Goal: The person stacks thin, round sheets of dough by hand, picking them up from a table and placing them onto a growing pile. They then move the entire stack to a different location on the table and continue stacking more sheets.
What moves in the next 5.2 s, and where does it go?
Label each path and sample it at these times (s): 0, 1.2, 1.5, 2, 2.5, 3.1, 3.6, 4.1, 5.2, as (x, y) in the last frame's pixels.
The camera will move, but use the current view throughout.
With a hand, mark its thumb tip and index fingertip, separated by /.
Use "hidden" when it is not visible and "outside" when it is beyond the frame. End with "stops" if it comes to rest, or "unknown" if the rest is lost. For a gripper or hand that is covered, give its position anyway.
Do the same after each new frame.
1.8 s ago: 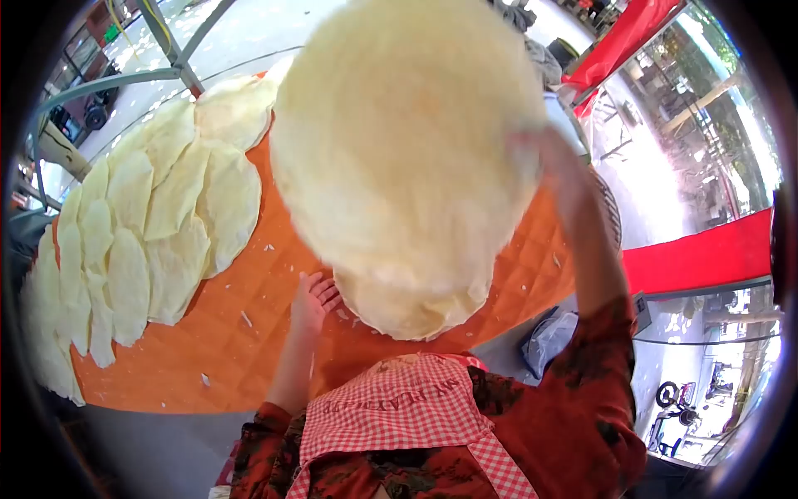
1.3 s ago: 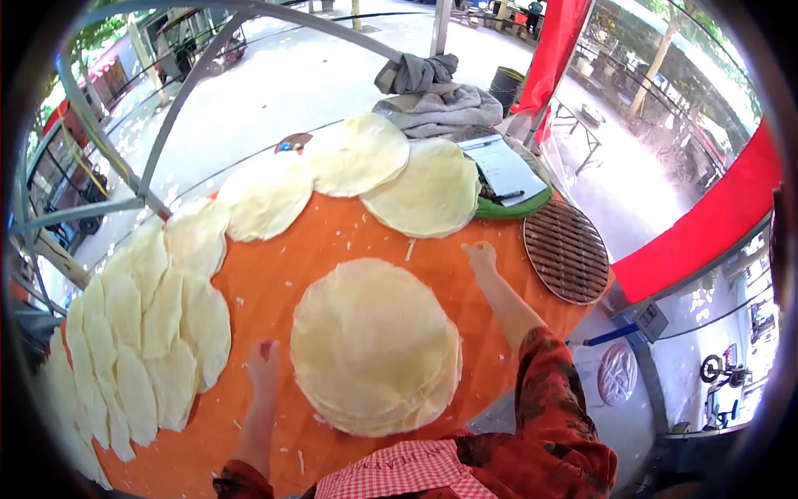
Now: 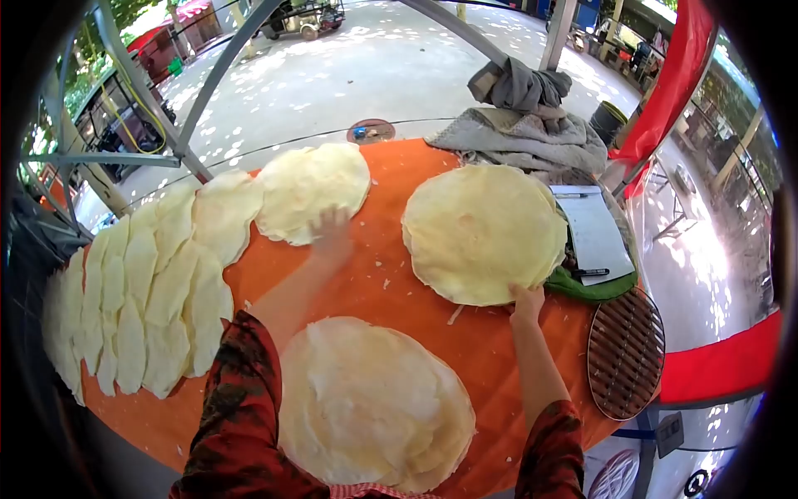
round dough sheet: (484, 235) (460, 186) (324, 281) (452, 368) (452, 368) (452, 368) hidden hidden hidden
round dough sheet: (312, 191) (365, 411) (341, 420) hidden hidden hidden hidden hidden hidden
round dough sheet: (227, 215) (227, 215) (227, 215) (227, 215) (222, 213) (243, 360) (291, 491) hidden hidden
round dough sheet: (209, 309) (209, 309) (209, 309) (209, 309) (222, 304) (216, 283) (310, 313) (357, 362) (357, 362)
left hand: (348, 236)/(343, 211) (280, 364)/(277, 352) (209, 403)/(198, 391) (202, 372)/(191, 354) (191, 368)/(187, 357) (171, 370)/(168, 357) (201, 455)/(192, 444) (299, 484)/(316, 474) (246, 462)/(251, 460)
right hand: (511, 282)/(525, 273) (483, 163)/(496, 159) (520, 352)/(511, 306) (349, 392)/(357, 379) (248, 227)/(256, 219) (247, 386)/(256, 367) (248, 416)/(257, 391) (481, 464)/(480, 467) (278, 473)/(270, 460)

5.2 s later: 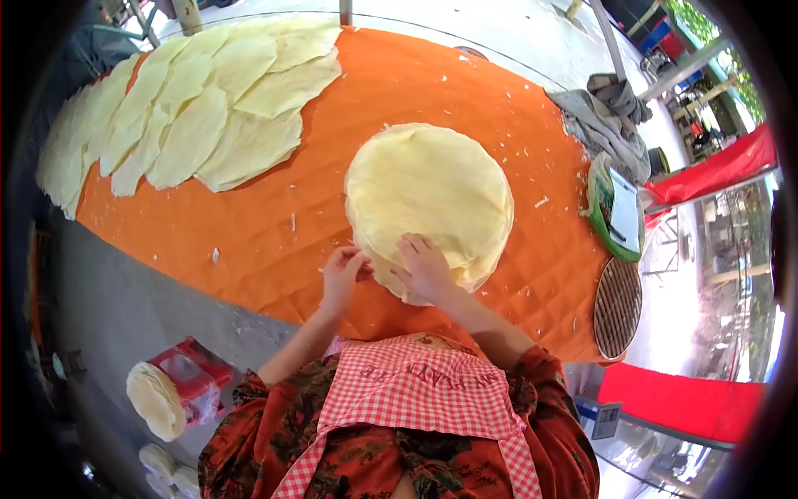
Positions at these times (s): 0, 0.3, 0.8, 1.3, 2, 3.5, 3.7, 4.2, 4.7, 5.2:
round dough sheet: (429, 205) (429, 205) (444, 198) (443, 198) (519, 92) hidden hidden hidden hidden hidden
left hand: (358, 254)/(362, 254) (360, 250)/(364, 245) (353, 219)/(350, 208) (382, 217)/(381, 206) (376, 228)/(380, 222) (382, 254)/(380, 251) (382, 255)/(383, 246) (385, 256)/(385, 262) (385, 253)/(387, 259) (398, 253)/(403, 249)
right hand: (400, 266)/(404, 248) (411, 248)/(412, 244) (406, 244)/(404, 232) (405, 236)/(407, 223) (527, 129)/(532, 132) (420, 267)/(419, 257) (407, 274)/(413, 248) (463, 208)/(466, 208) (475, 207)/(464, 194) (402, 264)/(409, 250)

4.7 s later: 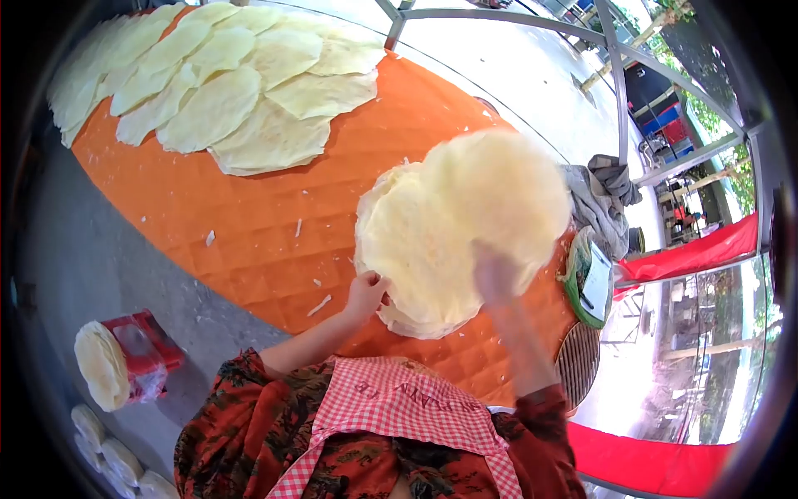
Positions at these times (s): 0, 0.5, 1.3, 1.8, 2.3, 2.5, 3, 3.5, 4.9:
stack of round dough sheets: (421, 256) (421, 256) (439, 242) (436, 240) (439, 239) (437, 241) stops
left hand: (388, 280)/(388, 286) (403, 283)/(406, 280) (377, 240)/(375, 244) (386, 255)/(388, 241) (396, 271)/(399, 254) (396, 270)/(401, 257) (398, 267)/(406, 254) (399, 271)/(397, 264) (403, 272)/(409, 270)
right hand: (481, 257)/(474, 243) (404, 294)/(413, 282) (437, 271)/(434, 264) (437, 272)/(436, 270) (449, 273)/(446, 264) (432, 283)/(431, 276) (436, 277)/(436, 268) (416, 284)/(423, 267) (423, 285)/(423, 266)

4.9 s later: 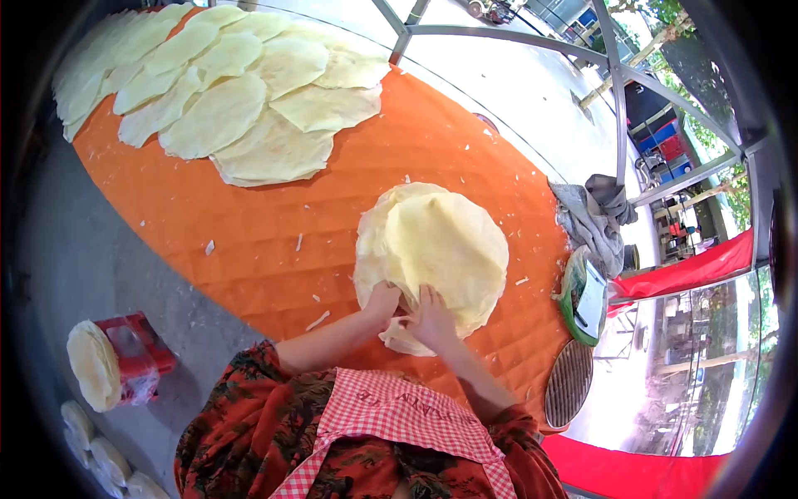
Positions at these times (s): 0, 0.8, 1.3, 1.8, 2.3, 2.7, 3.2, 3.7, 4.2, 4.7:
stack of round dough sheets: (433, 262) (431, 257) (433, 262) (448, 246) (436, 262) (433, 262) (430, 271) (428, 276) (431, 275) (434, 269)
left hand: (402, 291)/(408, 288) (366, 271)/(359, 267) (388, 267)/(388, 261) (370, 270)/(360, 261) (386, 267)/(385, 268) (389, 254)/(393, 264) (375, 275)/(382, 270) (375, 295)/(378, 275) (377, 298)/(380, 275) (391, 282)/(388, 259)
right hand: (422, 304)/(422, 286) (424, 288)/(422, 287) (407, 294)/(416, 285) (458, 277)/(453, 263) (409, 298)/(414, 280) (436, 277)/(436, 266) (400, 332)/(406, 316) (487, 269)/(498, 266) (491, 279)/(500, 272) (487, 327)/(501, 316)

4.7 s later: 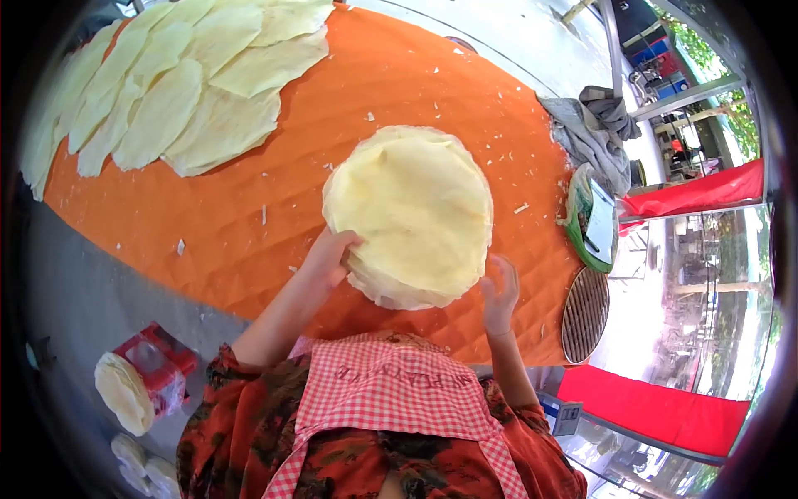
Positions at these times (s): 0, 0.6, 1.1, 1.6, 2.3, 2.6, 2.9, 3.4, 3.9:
stack of round dough sheets: (408, 216) (380, 255) (402, 223) (343, 202) (227, 228) (223, 231) (227, 229) (216, 238) (224, 229)
round dough sheet: hidden (436, 180) (403, 223) (351, 198) (232, 225) (227, 229) (229, 227) (218, 237) (224, 229)
left hand: (360, 240)/(355, 213) (326, 219)/(327, 206) (342, 241)/(338, 230) (263, 230)/(257, 205) (175, 258)/(168, 256) (192, 299)/(191, 302) (208, 292)/(197, 294) (190, 301)/(161, 306) (231, 283)/(207, 262)
right hand: (481, 275)/(496, 260) (514, 186)/(504, 163) (465, 232)/(462, 223) (436, 208)/(446, 175) (282, 220)/(289, 210) (281, 216)/(296, 204) (278, 170)/(295, 163) (265, 186)/(280, 155) (254, 283)/(244, 254)

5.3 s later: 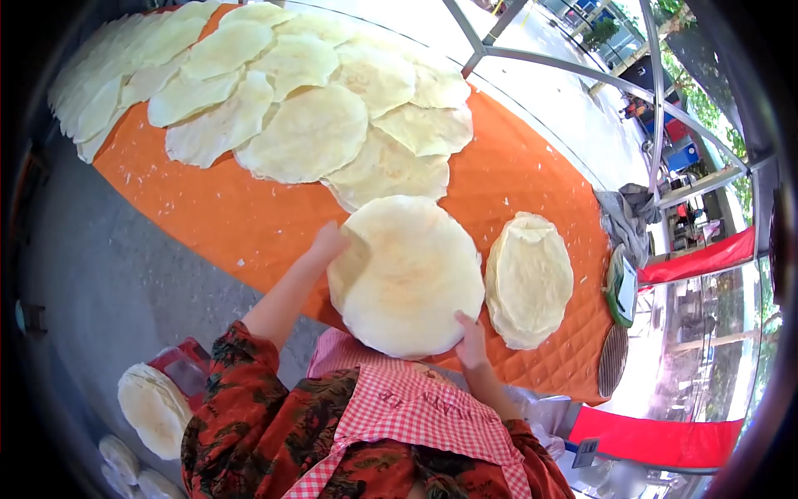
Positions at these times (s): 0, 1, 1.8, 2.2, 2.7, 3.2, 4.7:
round dough sheet: (530, 279) (530, 279) (530, 279) (530, 279) (530, 279) (532, 263) (540, 262)
left hand: (348, 237)/(340, 231) (478, 286)/(485, 269) (539, 252)/(543, 233) (538, 254)/(534, 250) (507, 312)/(499, 304) (512, 302)/(505, 303) (509, 296)/(500, 284)
right hand: (458, 314)/(451, 306) (518, 314)/(530, 297) (528, 322)/(536, 301) (524, 327)/(533, 301) (521, 322)/(526, 303) (560, 267)/(558, 266) (542, 298)/(538, 291)

